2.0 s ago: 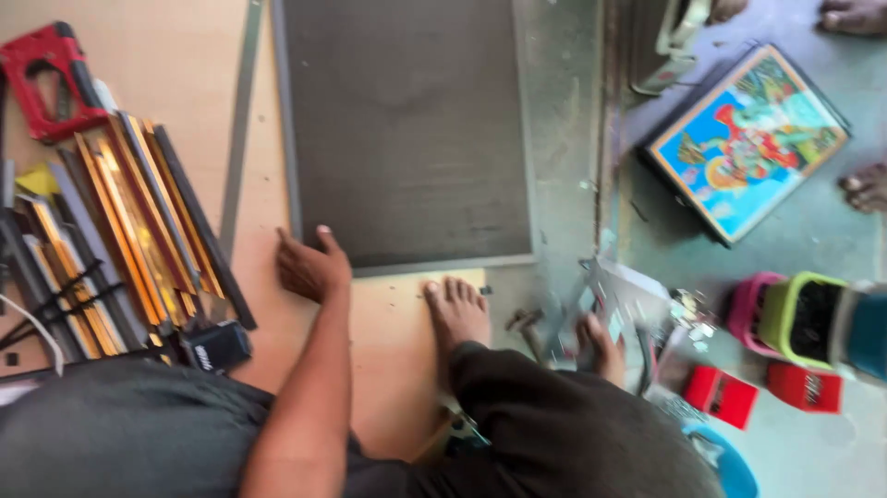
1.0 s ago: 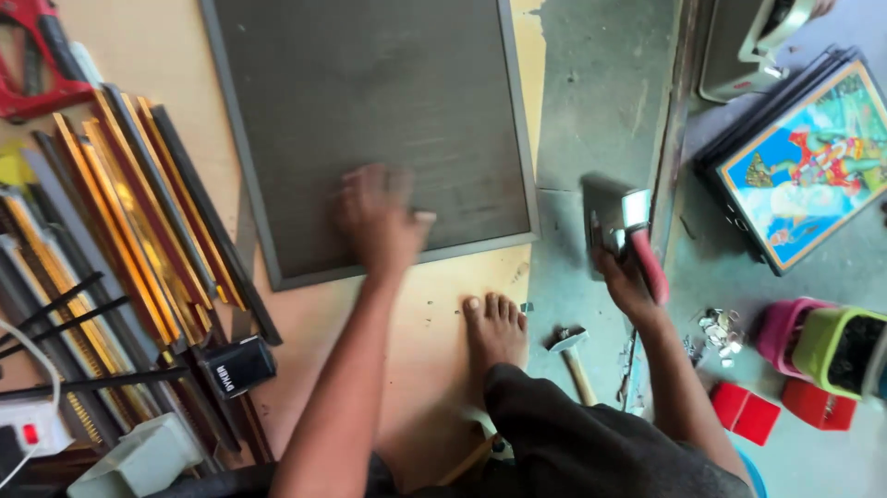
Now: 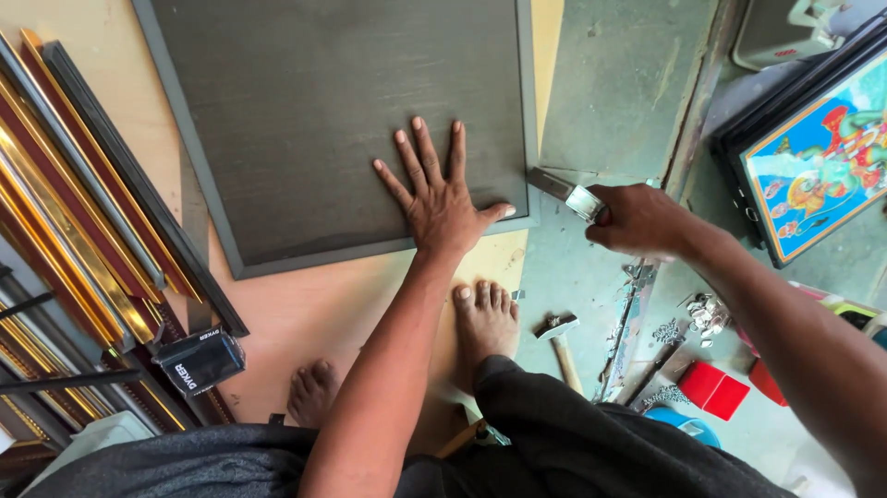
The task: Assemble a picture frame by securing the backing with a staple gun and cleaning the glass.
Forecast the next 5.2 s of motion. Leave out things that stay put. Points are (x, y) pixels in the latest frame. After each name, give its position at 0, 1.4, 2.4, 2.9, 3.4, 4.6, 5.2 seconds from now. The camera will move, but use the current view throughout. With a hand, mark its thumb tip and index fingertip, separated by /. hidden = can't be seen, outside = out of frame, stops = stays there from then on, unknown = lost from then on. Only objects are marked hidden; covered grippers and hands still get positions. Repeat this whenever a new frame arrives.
silver staple gun: (579, 201) (598, 127) (599, 112) (606, 111) (619, 58) (595, 36) outside
left hand: (510, 213)/(453, 121) (482, 99)/outside (478, 85)/outside (478, 79)/outside (458, 36)/outside (450, 38)/outside (456, 13)/outside
right hand: (592, 233)/(592, 206) (591, 154)/(611, 147) (585, 121)/(602, 113) (595, 121)/(604, 109) (605, 79)/(634, 80) (563, 28)/(589, 52) outside

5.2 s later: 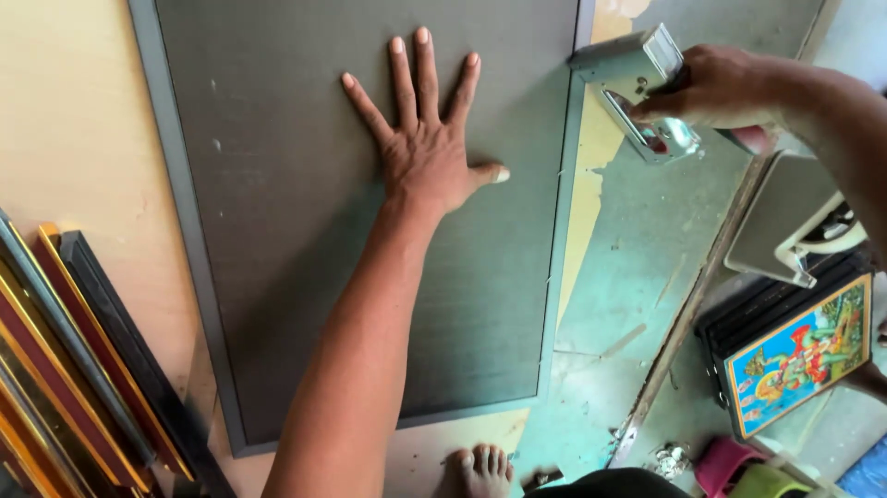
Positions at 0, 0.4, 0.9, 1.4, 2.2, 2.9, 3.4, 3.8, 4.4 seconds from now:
large gray picture frame with dark backing: (367, 152) (367, 152) (367, 152) (367, 152) (367, 152) (425, 178) (536, 321) (762, 388) (686, 378)
silver staple gun: (649, 94) (651, 92) (683, 27) (660, 6) (665, 130) (582, 403) stops
left hand: (505, 180)/(471, 58) (506, 178)/(477, 54) (506, 181)/(472, 59) (507, 176)/(473, 54) (510, 181)/(478, 58) (326, 318)/(224, 319) (336, 338)/(313, 323) (547, 358)/(532, 343) (283, 264)/(263, 241)
right hand: (633, 120)/(650, 127) (636, 110)/(650, 118) (660, 28)/(676, 40) outside/(693, 2) (665, 145)/(657, 157) (583, 387)/(611, 353) (694, 405)/(682, 345) (689, 416)/(697, 390) (744, 403)/(748, 360)

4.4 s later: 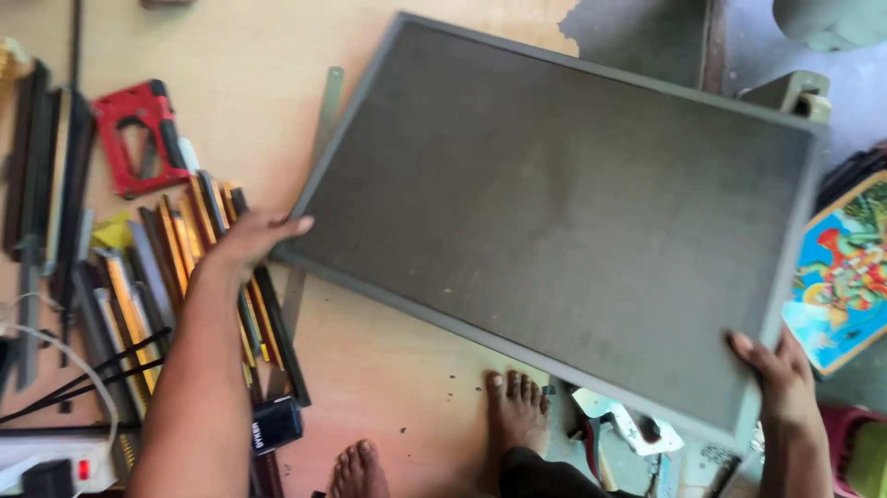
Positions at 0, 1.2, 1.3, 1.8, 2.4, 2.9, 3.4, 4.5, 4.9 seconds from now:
large gray picture frame with dark backing: (554, 214) (447, 189) (435, 188) (429, 209) stops
silver staple gun: (621, 426) (621, 426) (621, 426) (621, 426) (673, 385) (656, 317) (657, 316) (664, 256) (660, 256)
left hand: (308, 220)/(303, 222) (523, 326)/(539, 286) (545, 330)/(559, 287) (543, 327)/(555, 291) (561, 335)/(563, 295) (559, 337)/(562, 298) (560, 330)/(563, 290) (541, 251)/(532, 182) (540, 254)/(532, 186)
right hand: (737, 334)/(739, 298) (610, 279)/(632, 299) (606, 282)/(631, 297) (581, 443)/(625, 405) (678, 417)/(678, 415) (668, 347)/(675, 323) (655, 343)/(674, 348) (655, 269)/(676, 287) (649, 265)/(665, 273)

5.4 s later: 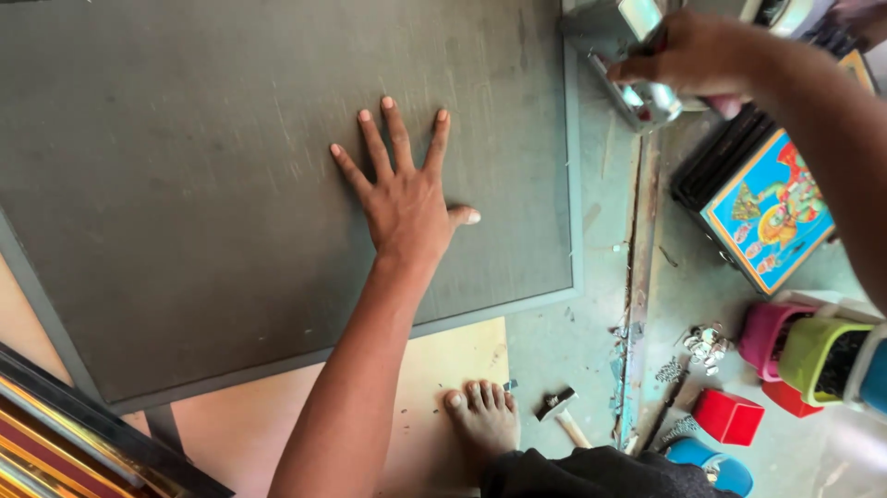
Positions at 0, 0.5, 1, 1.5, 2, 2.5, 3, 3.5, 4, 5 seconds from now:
large gray picture frame with dark backing: (291, 166) (291, 166) (291, 166) (291, 166) (291, 166) (291, 166) (352, 124) (341, 199) (254, 183) (320, 181)
silver staple gun: (631, 58) (647, 33) (640, 58) (640, 104) (630, 105) (620, 348) (587, 396) stops
left hand: (478, 219)/(444, 111) (481, 211)/(446, 100) (476, 213)/(442, 106) (481, 214)/(448, 103) (482, 212)/(448, 101) (305, 219)/(203, 167) (102, 216)/(22, 226) (108, 496)/(110, 439) (255, 480)/(254, 434) (449, 359)/(453, 358)
right hand: (616, 75)/(643, 85) (634, 41)/(657, 22) (626, 88)/(663, 109) (630, 126)/(677, 149) (613, 126)/(638, 129) (607, 372)/(636, 330) (583, 227)/(621, 195) (663, 105)/(675, 110) (488, 83)/(504, 45) (547, 427)/(587, 393)

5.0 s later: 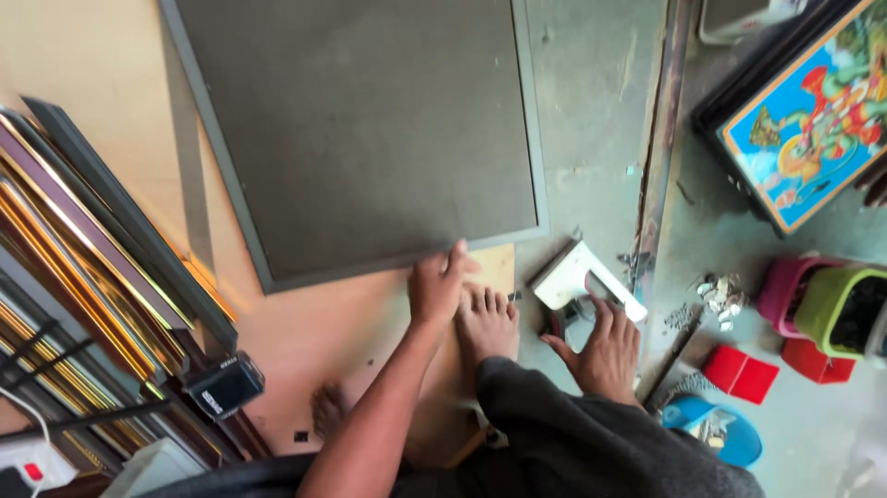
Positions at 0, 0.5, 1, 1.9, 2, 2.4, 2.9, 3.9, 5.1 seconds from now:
large gray picture frame with dark backing: (367, 111) (387, 122) stops
silver staple gun: (582, 288) (600, 273) (578, 228) (587, 214) (590, 193) (574, 133) (580, 141) (560, 34) outside
left hand: (464, 249)/(469, 258) (481, 269)/(489, 218) (486, 268)/(495, 218) (489, 265)/(496, 213) (492, 248)/(491, 203) (470, 173)/(454, 76) (472, 173)/(456, 76) (446, 95)/outside (424, 49)/outside
right hand: (555, 333)/(598, 296) (605, 304)/(620, 291) (595, 260)/(604, 243) (583, 238)/(606, 252) (587, 224)/(610, 227) (580, 171)/(605, 162) (585, 170)/(610, 167) (564, 66)/(609, 79) outside

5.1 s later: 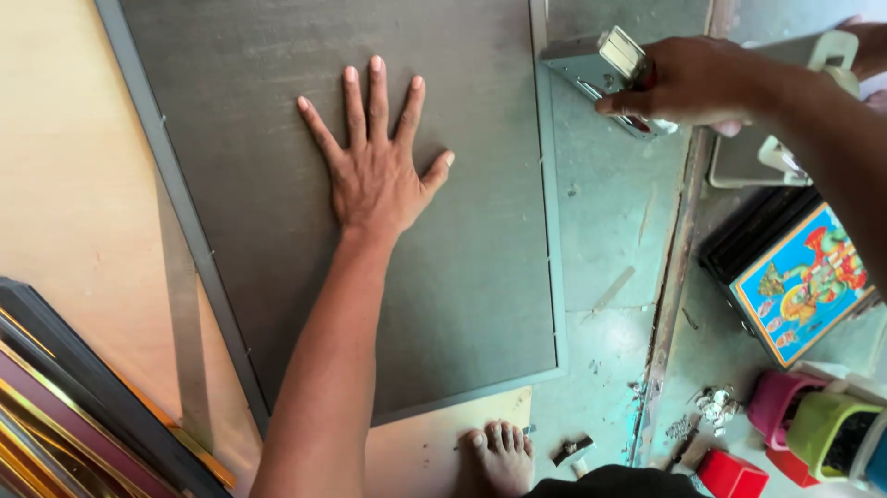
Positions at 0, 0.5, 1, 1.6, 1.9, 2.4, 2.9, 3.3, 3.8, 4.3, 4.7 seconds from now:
large gray picture frame with dark backing: (346, 152) (346, 152) (346, 152) (346, 152) (346, 152) (346, 152) (346, 152) (346, 152) (346, 152) (392, 104) (406, 78)
silver staple gun: (614, 83) (619, 68) (596, 82) outside outside outside outside outside (645, 111) (588, 346) (573, 356)
left hand: (449, 156)/(421, 78) (454, 154)/(423, 75) (449, 151)/(421, 71) (450, 147)/(423, 68) (452, 147)/(425, 67) (452, 141)/(424, 62) (453, 139)/(424, 59) (452, 133)/(426, 53) (455, 130)/(428, 46) (315, 283)/(233, 276) (314, 291)/(258, 297)
right hand: (602, 115)/(653, 129) (609, 81)/(658, 94) (578, 87)/(607, 103) outside outside outside outside outside (632, 153)/(624, 153) (599, 364)/(631, 327) (561, 258)/(584, 231)

